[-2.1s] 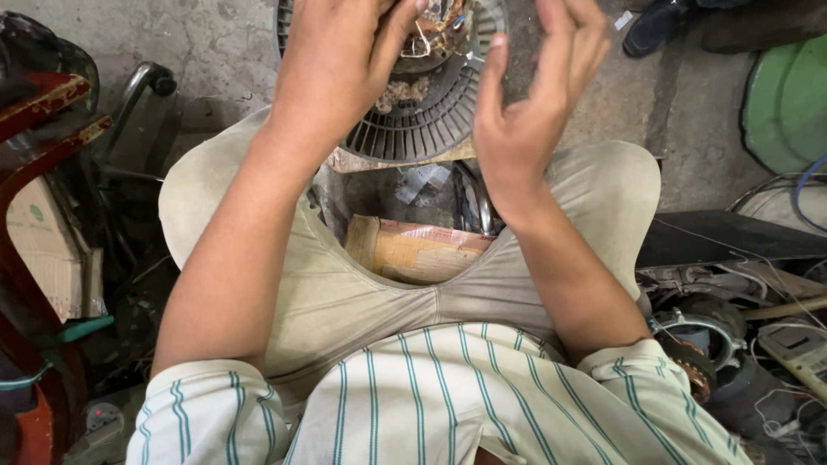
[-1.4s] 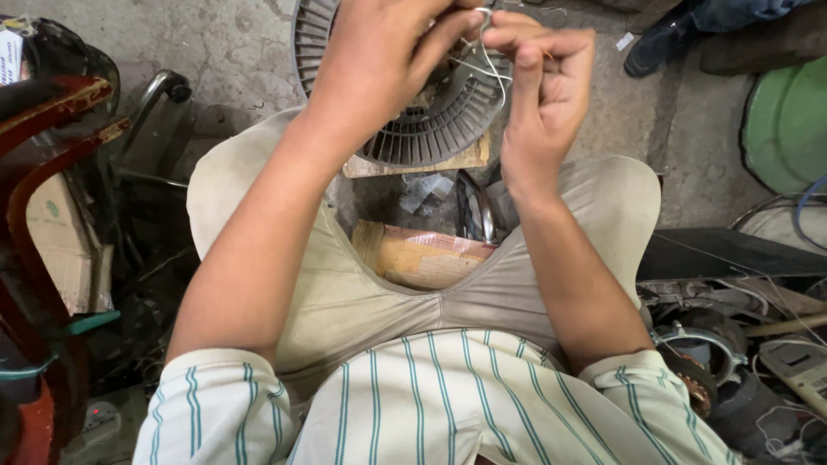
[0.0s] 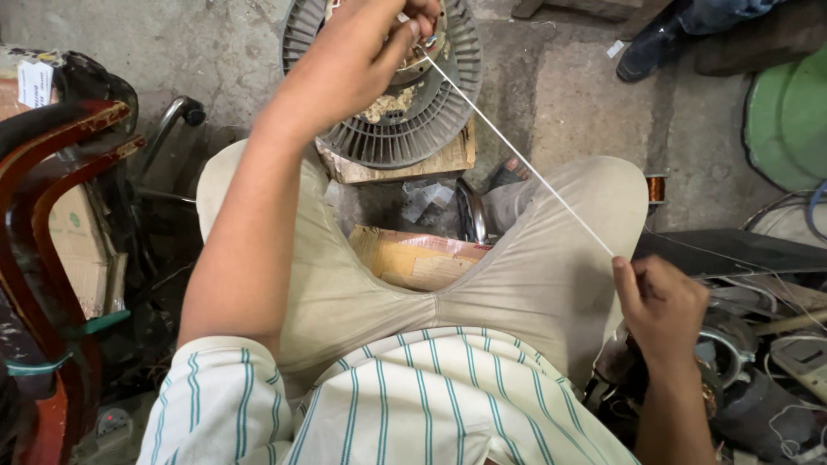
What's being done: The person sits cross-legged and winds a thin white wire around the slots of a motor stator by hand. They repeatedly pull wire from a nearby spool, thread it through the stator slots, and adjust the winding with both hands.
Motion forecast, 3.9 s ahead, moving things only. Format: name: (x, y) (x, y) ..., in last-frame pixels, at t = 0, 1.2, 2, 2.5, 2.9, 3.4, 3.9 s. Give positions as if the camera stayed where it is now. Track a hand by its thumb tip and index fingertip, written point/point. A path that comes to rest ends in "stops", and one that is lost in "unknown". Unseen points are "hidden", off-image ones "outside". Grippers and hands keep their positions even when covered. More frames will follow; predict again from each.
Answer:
thin white lacing thread: (519, 156) (482, 138) (449, 45) (454, 31) (461, 29) (468, 27) (499, 4)
copper-wound motor stator: (394, 32) (385, 13) outside outside outside outside outside
left hand: (414, 30)/(424, 15) (432, 57)/(419, 48) (435, 48)/(425, 29) (440, 45)/outside (439, 41)/outside (456, 38)/outside (455, 42)/outside
right hand: (616, 253)/(627, 273) (529, 107)/(553, 84) (433, 66)/(452, 65) (524, 2)/(499, 36) (494, 20)/(485, 41) (475, 44)/(479, 63) outside

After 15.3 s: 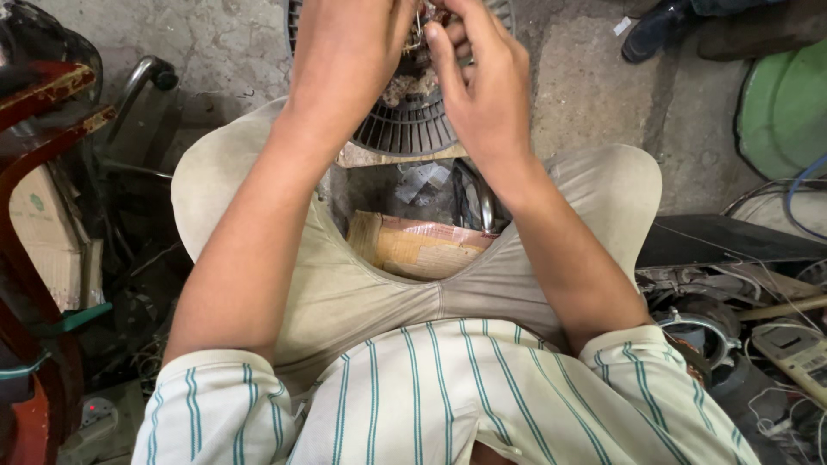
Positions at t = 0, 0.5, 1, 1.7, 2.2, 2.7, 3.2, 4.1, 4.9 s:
thin white lacing thread: (420, 26) (412, 27) (436, 73) (431, 155) (434, 177) (471, 159) (495, 153) (440, 54) (453, 51)
copper-wound motor stator: hidden hidden (398, 23) (387, 27) (387, 27) hidden hidden (421, 3) (428, 5)
right hand: (427, 31)/(431, 3) (432, 16)/(433, 4) (529, 72)/(514, 82) (447, 220)/(447, 217) (437, 239)/(439, 232) (555, 262)/(549, 260) (580, 281)/(582, 280) (443, 67)/(448, 76) (506, 65)/(487, 105)

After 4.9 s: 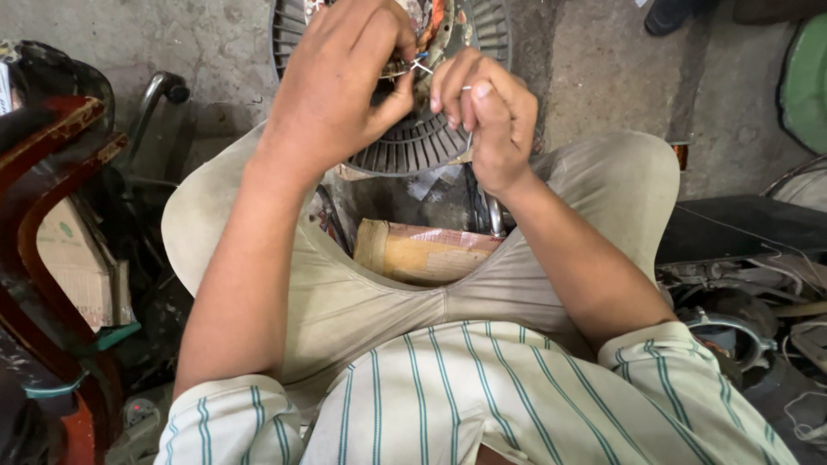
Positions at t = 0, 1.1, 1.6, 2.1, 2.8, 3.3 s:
thin white lacing thread: (428, 71) (469, 82) (446, 32) (533, 86) (572, 45) (494, 19)
copper-wound motor stator: (394, 28) (377, 26) (373, 43) (375, 46) (378, 29) (406, 14)
left hand: (400, 79)/(390, 55) (408, 78)/(392, 49) (391, 45)/(378, 43) (376, 33)/(370, 25) (386, 18)/(371, 13) (408, 2)/outside
right hand: (483, 83)/(471, 122) outside/(475, 39) (494, 44)/(489, 73) (630, 160)/(609, 154) (811, 32)/outside (491, 82)/(498, 70)

